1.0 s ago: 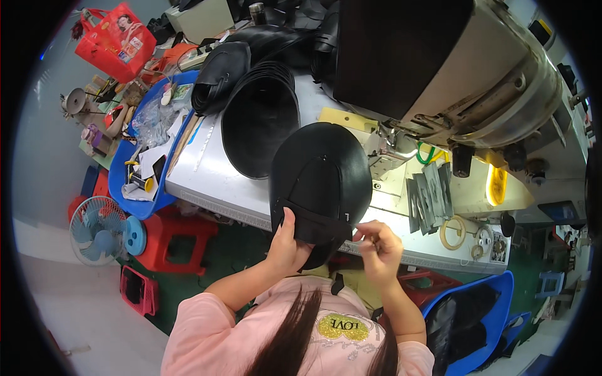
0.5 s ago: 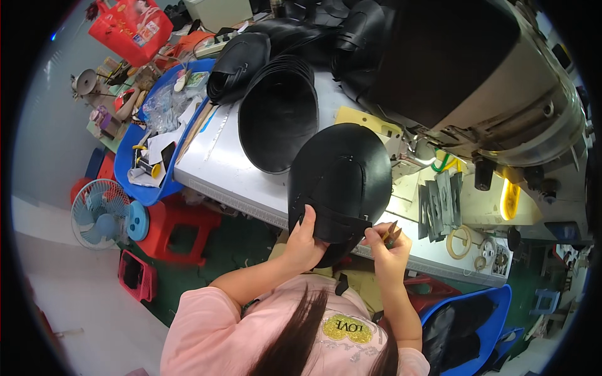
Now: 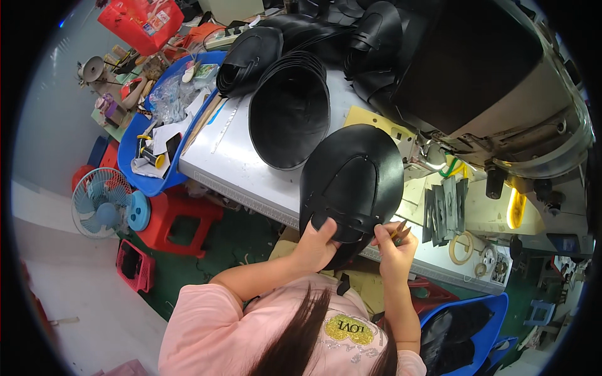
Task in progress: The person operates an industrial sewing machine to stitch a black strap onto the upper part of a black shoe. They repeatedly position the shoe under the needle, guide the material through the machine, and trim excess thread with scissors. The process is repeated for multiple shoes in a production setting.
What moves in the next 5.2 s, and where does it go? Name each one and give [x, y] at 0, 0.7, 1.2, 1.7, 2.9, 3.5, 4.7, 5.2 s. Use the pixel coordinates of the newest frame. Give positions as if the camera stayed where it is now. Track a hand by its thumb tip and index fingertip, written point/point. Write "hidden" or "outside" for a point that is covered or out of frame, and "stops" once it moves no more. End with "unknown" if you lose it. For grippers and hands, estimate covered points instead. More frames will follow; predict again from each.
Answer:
black leather shoe upper with strap: [352, 191] [366, 193] [373, 198] [376, 197] [380, 220] [378, 210] [379, 214] [377, 215]
small thread snips: [398, 234] [407, 227] [413, 232] [414, 228] hidden hidden hidden hidden
left hand: [330, 216]/[346, 204] [348, 217]/[351, 198] [363, 228]/[358, 204] [371, 224]/[366, 201] [340, 227]/[362, 207] [339, 240]/[351, 220] [357, 236]/[368, 206] [331, 218]/[356, 204]
right hand: [377, 229]/[378, 235] [377, 233]/[384, 210] [378, 234]/[385, 214] [381, 232]/[384, 211] [409, 252]/[402, 222] [390, 237]/[392, 206] [393, 240]/[391, 207] [405, 250]/[403, 210]

